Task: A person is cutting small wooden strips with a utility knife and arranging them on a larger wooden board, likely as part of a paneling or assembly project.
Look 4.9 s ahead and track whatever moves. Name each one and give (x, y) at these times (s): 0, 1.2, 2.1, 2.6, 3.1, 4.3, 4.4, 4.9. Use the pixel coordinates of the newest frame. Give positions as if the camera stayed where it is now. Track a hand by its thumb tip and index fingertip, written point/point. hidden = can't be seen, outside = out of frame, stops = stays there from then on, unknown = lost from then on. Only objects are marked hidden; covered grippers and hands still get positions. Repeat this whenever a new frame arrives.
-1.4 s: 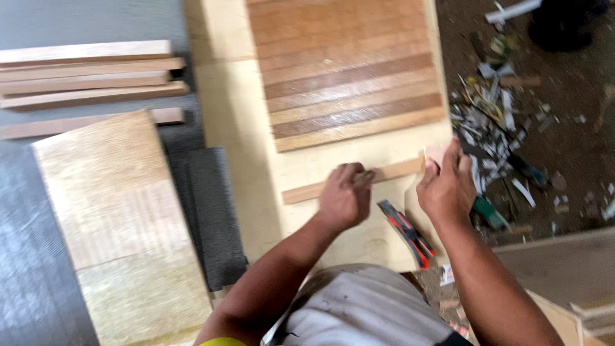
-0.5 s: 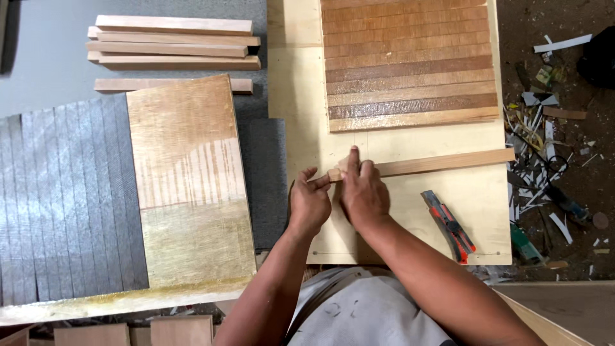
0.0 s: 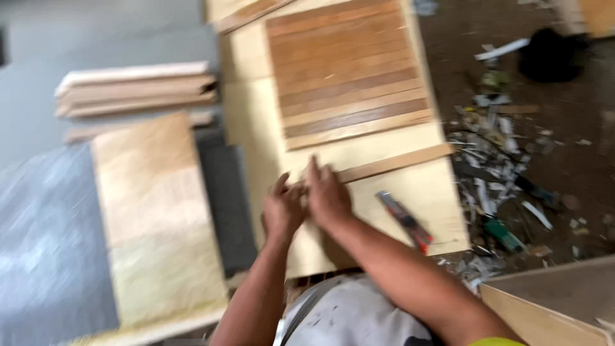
veneered wooden batten: (373, 168) (373, 170) (333, 216) (345, 205) (351, 194) stops
small wooden block: (307, 179) (444, 184) (443, 192) stops
red and black utility knife: (406, 222) (406, 222) (429, 201) (401, 203) (392, 202) (388, 214) (392, 222) (382, 215)
left hand: (293, 185)/(286, 179) (368, 193)/(359, 165) (350, 219)/(337, 203) (387, 190)/(381, 172) (392, 183)/(383, 172) stops
right hand: (310, 182)/(314, 157) (433, 204)/(456, 173) (428, 224)/(431, 201) (417, 214)/(409, 179) (413, 211)/(401, 179) (419, 230)/(405, 194) (421, 228)/(407, 193) (410, 215)/(401, 180)

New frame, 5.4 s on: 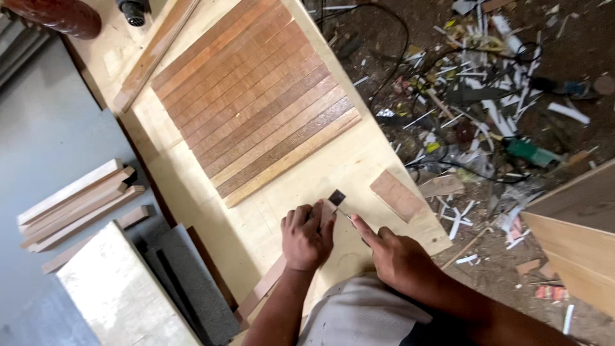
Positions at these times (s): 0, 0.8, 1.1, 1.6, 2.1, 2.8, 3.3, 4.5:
veneered wooden batten: (286, 259) (287, 302) (285, 315) outside (155, 197) (67, 215) stops
red and black utility knife: (361, 231) (368, 239) (377, 255) stops
left hand: (334, 216)/(322, 201) (343, 283)/(331, 257) (340, 295)/(328, 267) outside outside outside outside outside
right hand: (379, 251)/(355, 218) (360, 270)/(355, 261) (417, 243)/(413, 218) (356, 309)/(334, 238) (203, 214)/(193, 197) outside outside outside

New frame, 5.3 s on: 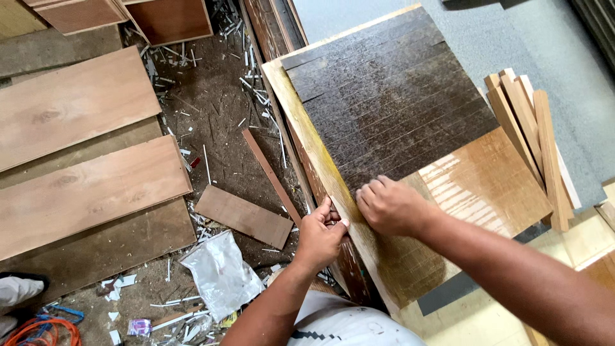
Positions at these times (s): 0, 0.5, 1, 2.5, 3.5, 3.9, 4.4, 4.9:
thin wood-grain veneer strip: (427, 160) (495, 143) (521, 290) outside outside outside outside outside
panel of brown wooden slats: (598, 274) (598, 274) (598, 274) (598, 274) (598, 274) outside outside outside
left hand: (346, 223)/(327, 199) (346, 220)/(329, 194) (421, 291)/(408, 242) outside (564, 328)/(543, 310) outside/(549, 326) outside/(522, 321) outside/(516, 326)
right hand: (365, 207)/(366, 200) (540, 159)/(529, 166) unknown

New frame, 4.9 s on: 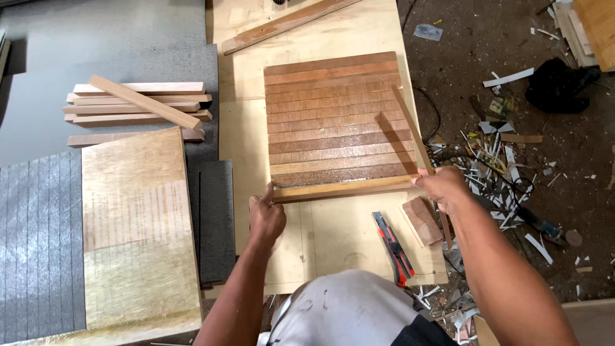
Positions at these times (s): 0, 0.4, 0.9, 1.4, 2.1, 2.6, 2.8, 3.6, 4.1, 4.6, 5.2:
thin wood-grain veneer strip: (425, 161) (424, 164) (423, 172) (386, 223) (366, 224) (365, 206) (359, 205) stops
glue-coated wooden batten: (346, 188) (346, 192) (347, 209) (349, 211) (349, 211) (339, 218) (329, 217) (324, 218) (323, 218) (323, 217) (326, 214)
left hand: (277, 206)/(272, 193) (276, 214)/(273, 187) (281, 233)/(260, 200) (284, 240)/(280, 221) (274, 249)/(270, 242) (276, 242)/(271, 227) (274, 242)/(269, 226) (272, 241)/(272, 228) (272, 242)/(273, 228) (279, 238)/(267, 223) (278, 236)/(277, 223)
right hand: (422, 185)/(425, 173) (421, 187)/(423, 175) (420, 197)/(422, 188) (385, 234)/(388, 210) (363, 237)/(357, 221) (360, 218)/(354, 206) (356, 215)/(348, 203) stops

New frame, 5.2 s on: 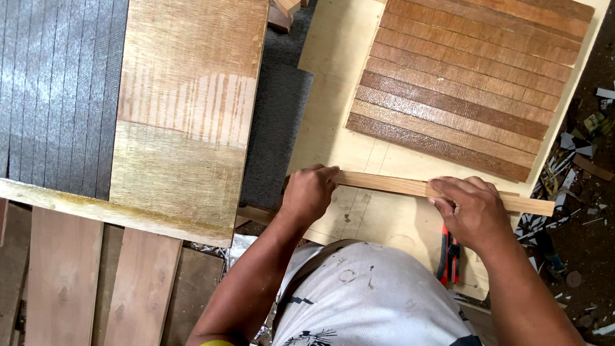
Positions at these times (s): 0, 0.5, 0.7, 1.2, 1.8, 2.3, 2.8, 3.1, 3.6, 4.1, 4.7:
glue-coated wooden batten: (415, 192) (413, 192) (412, 192) (415, 190) (428, 189) (429, 187) (436, 187) (429, 189) (434, 190) (435, 189) (444, 190)
left hand: (334, 184)/(337, 169) (331, 187)/(333, 164) (330, 188)/(333, 167) (333, 184)/(334, 167) (359, 189)/(365, 177) (359, 189)/(365, 178) (353, 193)/(362, 161) (332, 187)/(328, 177) (350, 186)/(340, 169) (415, 195)/(414, 182) (418, 196)/(418, 185)
right hand: (434, 201)/(430, 184) (434, 201)/(431, 185) (434, 202)/(431, 185) (434, 202)/(431, 186) (431, 199)/(430, 185) (432, 200)/(430, 186) (431, 200)/(430, 187) (431, 201)/(429, 188) (431, 200)/(427, 186) (444, 205)/(445, 186) (507, 214)/(504, 202)

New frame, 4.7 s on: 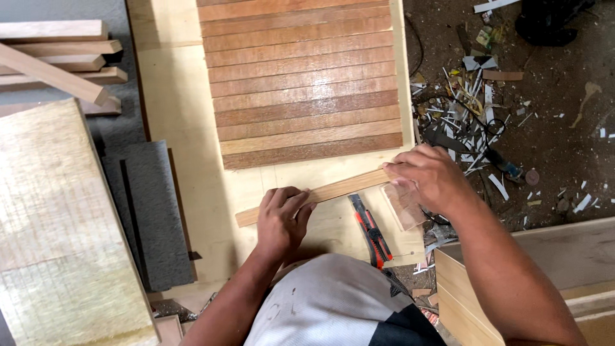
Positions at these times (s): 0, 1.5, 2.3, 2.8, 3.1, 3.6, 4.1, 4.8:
small wooden block: (404, 205) (404, 205) (404, 205) (404, 202) (404, 200) (404, 197) (408, 173) (431, 167)
left hand: (315, 204)/(311, 194) (318, 205)/(312, 193) (322, 202)/(323, 184) (358, 191)/(353, 178) (357, 189)/(354, 181) (357, 194)/(355, 176) (379, 189)/(380, 172) (376, 191)/(377, 160)
right hand: (397, 183)/(392, 172) (394, 188)/(386, 173) (392, 190)/(392, 170) (376, 184)/(376, 174) (376, 183)/(375, 172) (399, 219)/(421, 194) (414, 190)/(410, 162) (427, 172)/(450, 150)

